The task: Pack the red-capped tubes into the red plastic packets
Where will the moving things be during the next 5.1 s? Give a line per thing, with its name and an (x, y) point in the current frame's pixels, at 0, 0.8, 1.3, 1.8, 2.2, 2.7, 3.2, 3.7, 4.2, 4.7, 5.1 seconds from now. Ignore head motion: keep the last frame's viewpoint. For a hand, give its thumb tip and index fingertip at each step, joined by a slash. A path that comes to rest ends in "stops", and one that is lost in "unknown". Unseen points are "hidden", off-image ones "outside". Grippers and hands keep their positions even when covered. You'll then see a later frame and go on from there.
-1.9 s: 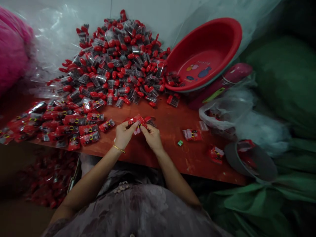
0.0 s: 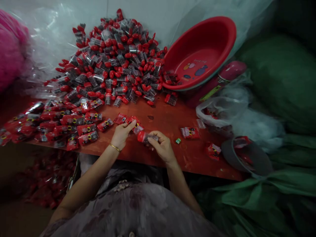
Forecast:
red printed plastic packet: (136, 126) (136, 129) (137, 132) (139, 130) (138, 129) (135, 128) (129, 126) (130, 124) (125, 130) (126, 133) (100, 125)
red-capped clear tube: (147, 138) (148, 140) (149, 143) (148, 140) (149, 137) (144, 137) (136, 136) (136, 135) (134, 137) (127, 135) hidden
left hand: (138, 120)/(136, 124) (138, 123)/(133, 131) (139, 123)/(138, 131) (142, 129)/(141, 131) (144, 133)/(142, 134) (143, 131)/(141, 133) (137, 129)/(140, 131) (133, 129)/(136, 137) (136, 129)/(138, 132) (136, 135)/(138, 137) (105, 122)/(109, 121)
right hand: (148, 138)/(148, 138) (148, 141)/(149, 141) (149, 144)/(149, 145) (148, 140)/(148, 141) (148, 136)/(147, 137) (141, 137)/(140, 137) (137, 141)/(136, 139) (137, 140)/(136, 139) (134, 142)/(134, 139) (129, 141)/(135, 145) (120, 120)/(124, 115)

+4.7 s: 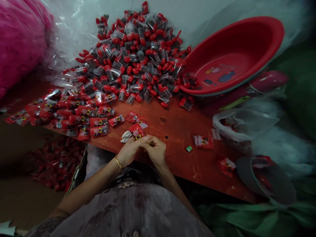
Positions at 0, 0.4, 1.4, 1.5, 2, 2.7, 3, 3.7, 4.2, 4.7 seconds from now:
red printed plastic packet: (138, 132) (112, 120) stops
red printed plastic packet: hidden (134, 116) (148, 127) (152, 127) (147, 124) (147, 123) (147, 120) (150, 127) (154, 133) (153, 136)
red-capped clear tube: (163, 103) (163, 103) (163, 103) (163, 103) (163, 103) (163, 103) (164, 100) (170, 133) (163, 146) (161, 149)
left hand: (149, 136)/(151, 138) (117, 117)/(121, 117) (152, 125)/(148, 124) (153, 126)/(149, 126) (147, 135)/(148, 136) (150, 121)/(148, 122) (146, 115)/(144, 120) (150, 122)/(148, 125) (157, 130)/(153, 131) (157, 132)/(154, 134)
right hand: (140, 141)/(145, 146) (132, 118)/(136, 113) (156, 131)/(151, 133) (157, 133)/(152, 132) (152, 136)/(150, 130) (154, 123)/(149, 126) (160, 100)/(161, 102) (171, 134)/(167, 133) (167, 148)/(165, 150) (164, 152)/(163, 154)

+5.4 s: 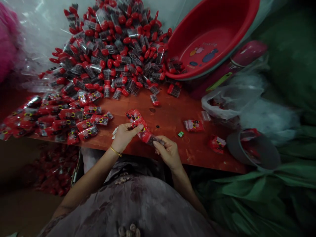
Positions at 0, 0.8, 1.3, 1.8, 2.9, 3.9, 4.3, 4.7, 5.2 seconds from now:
red printed plastic packet: (141, 128) (142, 122) (140, 121) (139, 120) (141, 120) (139, 124) (139, 122) stops
red-capped clear tube: (152, 139) (149, 135) (148, 134) (147, 133) (148, 131) (148, 134) (151, 131) (149, 129) (148, 130)
left hand: (144, 127)/(143, 128) (150, 131)/(145, 132) (146, 128)/(144, 130) (142, 123)/(142, 130) (142, 122)/(142, 128) (142, 121)/(140, 127) (146, 125)/(143, 127) (146, 123)/(144, 127) (144, 126)/(142, 132)
right hand: (154, 142)/(152, 143) (153, 137)/(149, 139) (151, 136)/(147, 138) (150, 136)/(146, 140) (151, 131)/(148, 135) (152, 140)/(147, 130) (151, 137)/(149, 127) (147, 134)/(144, 124) (149, 131)/(146, 132)

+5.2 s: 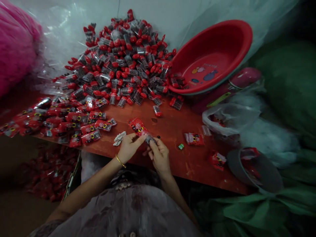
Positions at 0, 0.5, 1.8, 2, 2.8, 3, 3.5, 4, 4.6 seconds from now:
red printed plastic packet: (140, 130) (142, 133) (146, 144) (144, 141) (143, 140) (142, 138) (145, 142) (145, 140) (144, 137)
red-capped clear tube: (150, 140) (150, 143) (169, 133) (169, 133) (170, 136) (167, 135) (160, 138) (158, 134) (157, 146)
left hand: (146, 136)/(144, 141) (152, 136)/(151, 140) (148, 145)/(145, 144) (148, 142)/(144, 141) (141, 136)/(138, 137) (139, 133)/(137, 137) (149, 140)/(145, 139) (147, 136)/(145, 139) (144, 133)/(143, 137)
right hand: (151, 141)/(148, 141) (147, 145)/(145, 144) (151, 145)/(147, 147) (148, 142)/(145, 144) (175, 136)/(171, 132) (170, 138)/(172, 136) (158, 142)/(155, 140) (157, 138)/(155, 137) (156, 151)/(155, 151)

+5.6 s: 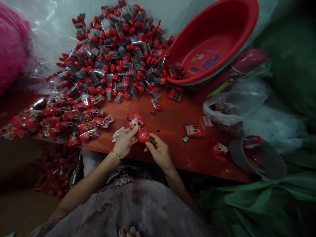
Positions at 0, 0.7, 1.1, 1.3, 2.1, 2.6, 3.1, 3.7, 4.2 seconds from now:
red printed plastic packet: (140, 130) (124, 130) (48, 126) hidden hidden hidden hidden hidden hidden
red-capped clear tube: (143, 135) (122, 134) hidden hidden hidden hidden hidden hidden hidden
heap of filled red packets: (60, 120) (60, 120) (66, 125) (68, 125) (33, 124) (23, 122) (13, 123) (24, 115) (24, 115)
bunch of red-capped tubes: hidden (86, 101) (86, 101) (86, 101) (86, 101) (86, 101) (78, 98) (79, 88) (107, 82)
left hand: (141, 126)/(139, 130) (129, 136)/(127, 135) (65, 123)/(59, 122) (62, 117)/(62, 116) (19, 167)/(23, 160) (68, 110)/(71, 108) (50, 121)/(52, 119) (75, 86)/(77, 86) (112, 86)/(103, 82)
right hand: (145, 141)/(144, 134) (126, 140)/(127, 139) (97, 141)/(98, 111) (91, 141)/(84, 112) (46, 134)/(52, 122) (62, 130)/(67, 116) (81, 110)/(79, 104) (83, 106)/(80, 99) (119, 100)/(115, 100)

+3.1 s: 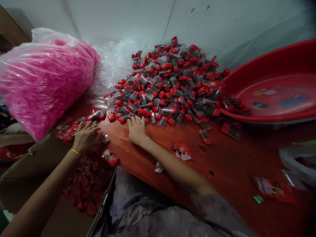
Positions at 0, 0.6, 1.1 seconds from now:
heap of filled red packets: (79, 130) (88, 125) (88, 125)
bunch of red-capped tubes: (129, 117) (131, 107) (157, 105)
left hand: (103, 133)/(103, 131) (127, 105)/(126, 104) (160, 109)/(150, 104)
right hand: (128, 127)/(126, 121) (129, 123)/(127, 116) (164, 124)/(159, 122)

